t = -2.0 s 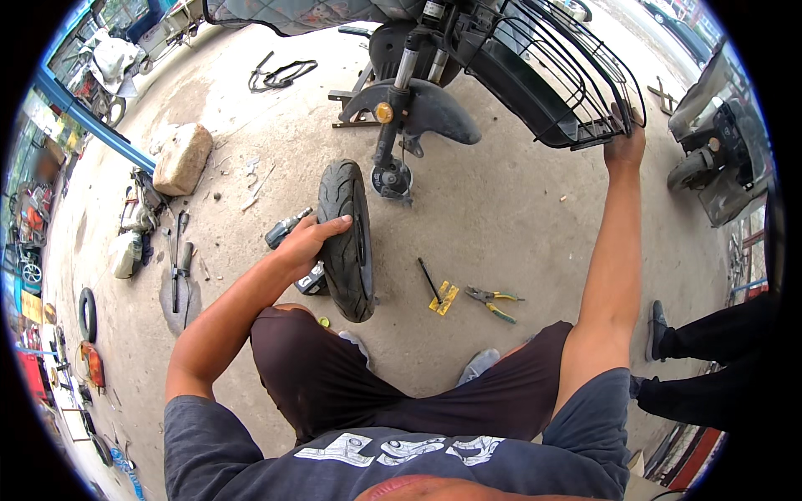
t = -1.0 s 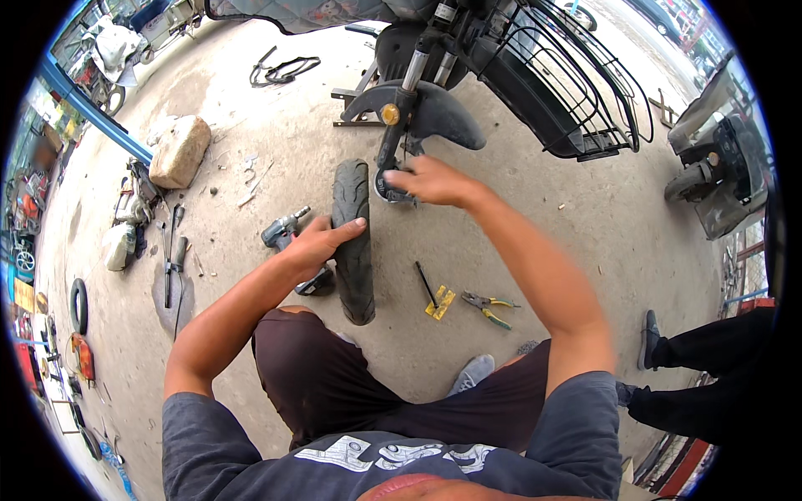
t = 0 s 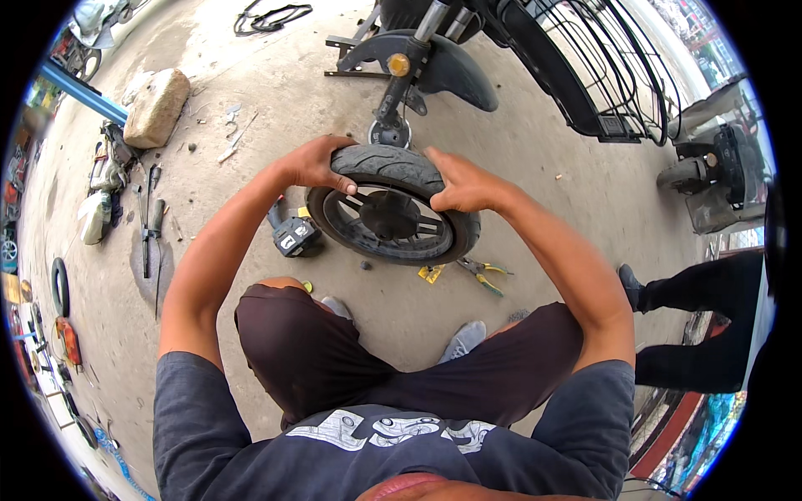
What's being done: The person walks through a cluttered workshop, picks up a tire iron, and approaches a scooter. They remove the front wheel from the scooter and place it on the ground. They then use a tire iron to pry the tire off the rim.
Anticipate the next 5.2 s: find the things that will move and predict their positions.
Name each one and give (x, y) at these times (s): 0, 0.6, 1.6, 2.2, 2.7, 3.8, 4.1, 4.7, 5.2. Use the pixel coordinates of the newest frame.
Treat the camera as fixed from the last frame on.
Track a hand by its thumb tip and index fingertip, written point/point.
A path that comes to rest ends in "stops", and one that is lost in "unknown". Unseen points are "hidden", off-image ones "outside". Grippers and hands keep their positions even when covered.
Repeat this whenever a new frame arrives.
black scooter wheel with tire: (392, 205) (408, 215) (401, 208) (395, 198) (386, 223) (508, 295) (439, 272) (183, 219) (87, 247)
left hand: (354, 195)/(360, 153) (374, 208)/(363, 175) (371, 212)/(357, 181) (370, 209)/(355, 180) (358, 253)/(345, 189) outside outside outside outside
right hand: (435, 201)/(424, 163) (458, 211)/(439, 178) (454, 211)/(432, 178) (454, 201)/(432, 177) (440, 240)/(432, 204) (552, 300)/(534, 236) (509, 281)/(474, 181) (210, 208)/(217, 144) (76, 236)/(86, 196)

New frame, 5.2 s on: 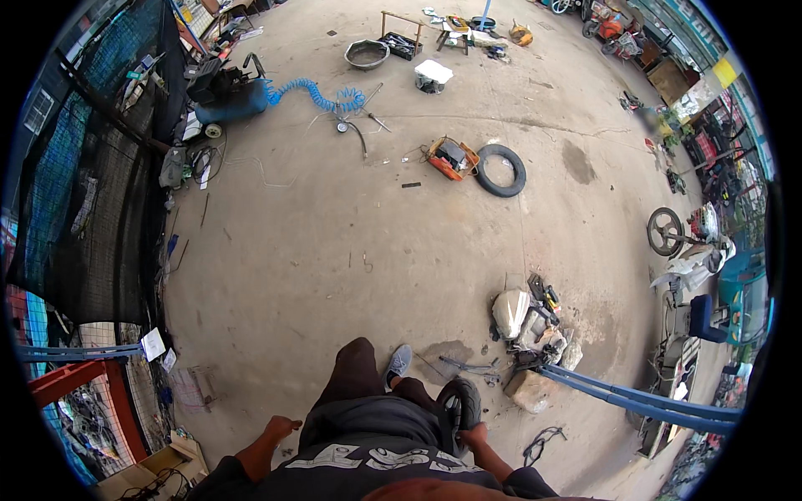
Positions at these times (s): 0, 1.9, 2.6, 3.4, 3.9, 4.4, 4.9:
black scooter wheel with tire: (459, 411) (425, 107) (414, 87) (461, 87) (459, 67) (418, 42) (362, 50)
left hand: (301, 427)/(294, 430) (288, 216)/(294, 222) (298, 192)/(306, 197) (340, 172)/(345, 177) (405, 149)/(411, 156) (408, 142)/(412, 146) (502, 82)/(504, 83)
right hand: (456, 434)/(475, 429) (436, 118)/(450, 115) (431, 94)/(438, 89) (475, 90)/(481, 86) (473, 67)/(475, 61) (430, 38)/(426, 31) (372, 42)/(361, 40)

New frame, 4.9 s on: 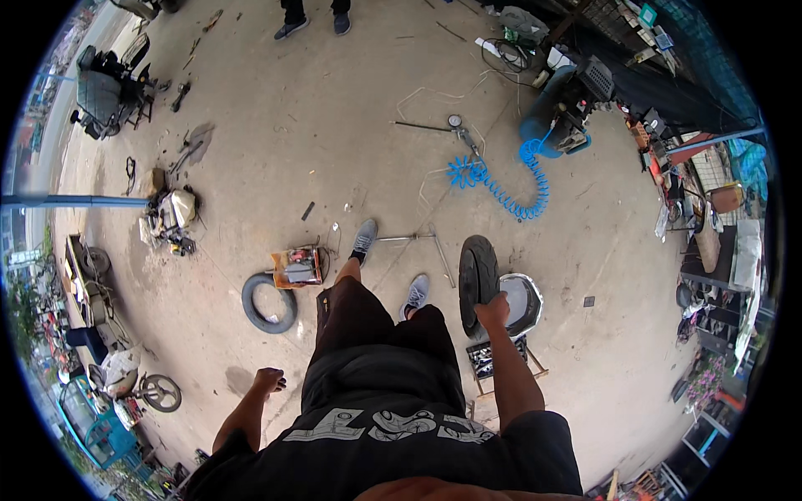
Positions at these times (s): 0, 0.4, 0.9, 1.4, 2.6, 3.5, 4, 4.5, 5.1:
black scooter wheel with tire: (479, 284) (425, 248) (375, 251) (378, 240) (372, 250) (378, 250) (373, 257) (365, 262) (364, 264)
left hand: (280, 370)/(283, 374) (324, 433)/(329, 434) (347, 420)/(352, 421) (349, 348)/(351, 347) (343, 326)/(352, 321) (346, 348)/(356, 339) (316, 340)/(316, 329) (419, 366)/(415, 360) (394, 364)/(397, 357)
right hand: (478, 306)/(498, 298) (440, 264)/(456, 249) (395, 256)/(400, 241) (389, 225)/(393, 214) (370, 242)/(383, 219) (375, 230)/(388, 226) (366, 242)/(371, 235) (348, 249)/(361, 241) (345, 254)/(357, 244)

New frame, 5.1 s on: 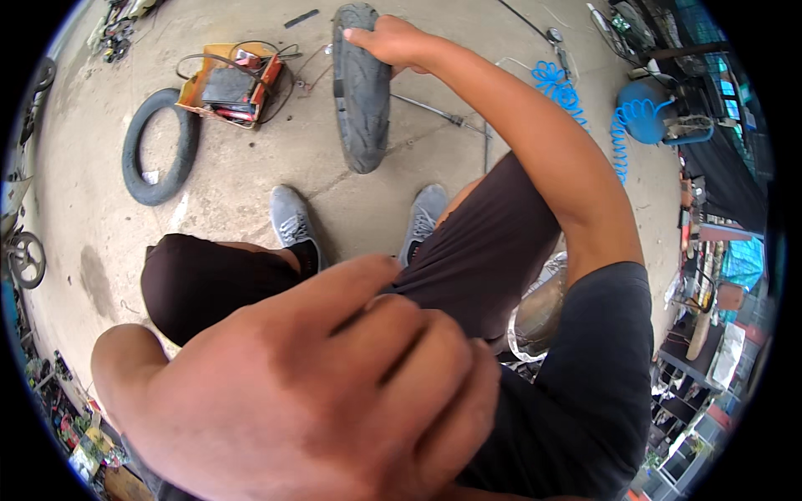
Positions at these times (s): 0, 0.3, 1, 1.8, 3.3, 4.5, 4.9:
black scooter wheel with tire: (361, 90) (362, 91) (357, 99) (368, 125) (374, 117) (374, 107) (366, 111)
left hand: (395, 377)/(452, 348) (415, 389)/(471, 359) (424, 264)/(447, 231) (303, 140)/(308, 95) (322, 147)/(307, 111) (322, 139)/(311, 104) (322, 126)/(315, 95)
right hand: (344, 35)/(368, 48) (346, 35)/(366, 47) (370, 110)/(384, 97) (447, 140)/(432, 110) (419, 105)/(411, 75) (421, 98)/(418, 65) (425, 113)/(411, 76)

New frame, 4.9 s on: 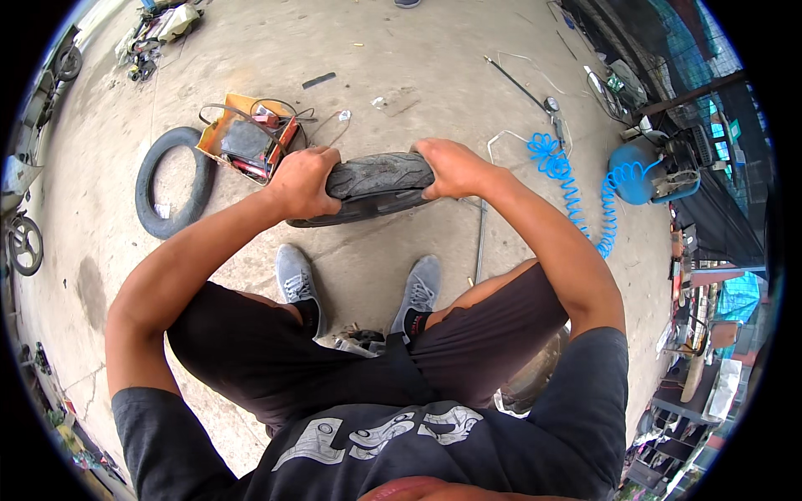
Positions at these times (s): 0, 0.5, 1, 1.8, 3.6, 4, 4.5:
black scooter wheel with tire: (373, 188) (358, 188) (353, 188) (356, 187) (364, 184) (373, 183) (373, 182)
right hand: (426, 192)/(416, 155) (380, 187)/(375, 148) (377, 179)/(376, 149) (375, 184)/(374, 146) (392, 177)/(391, 139) (405, 178)/(402, 139) (399, 174)/(400, 141)

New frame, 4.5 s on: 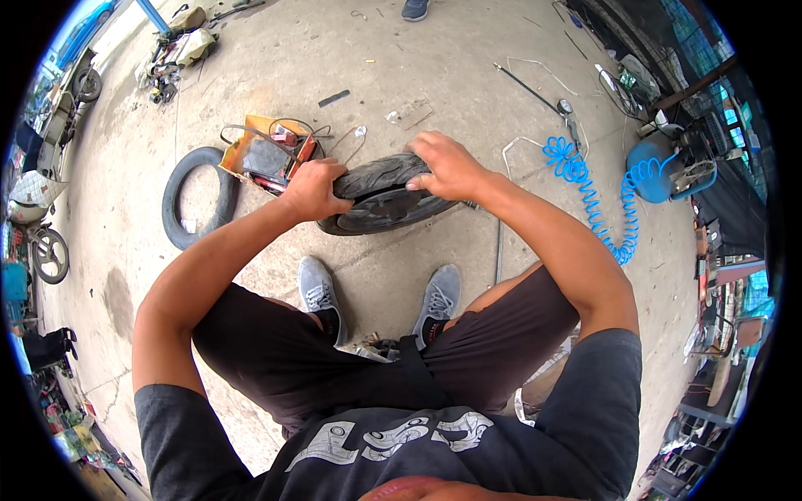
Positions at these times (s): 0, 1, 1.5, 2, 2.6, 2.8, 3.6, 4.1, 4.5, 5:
left hand: (345, 203)/(336, 184) (338, 204)/(331, 178) (331, 213)/(326, 177) (336, 210)/(332, 177) (348, 208)/(339, 164) (343, 208)/(335, 174) (361, 196)/(356, 163) (344, 213)/(336, 177) (347, 205)/(342, 182) (361, 198)/(356, 165)
right hand: (411, 185)/(411, 153) (405, 183)/(402, 147) (422, 178)/(414, 143) (443, 182)/(433, 147) (413, 193)/(406, 149) (418, 187)/(414, 146) (438, 190)/(433, 148) (413, 190)/(412, 146) (418, 188)/(423, 154) (442, 190)/(438, 153)

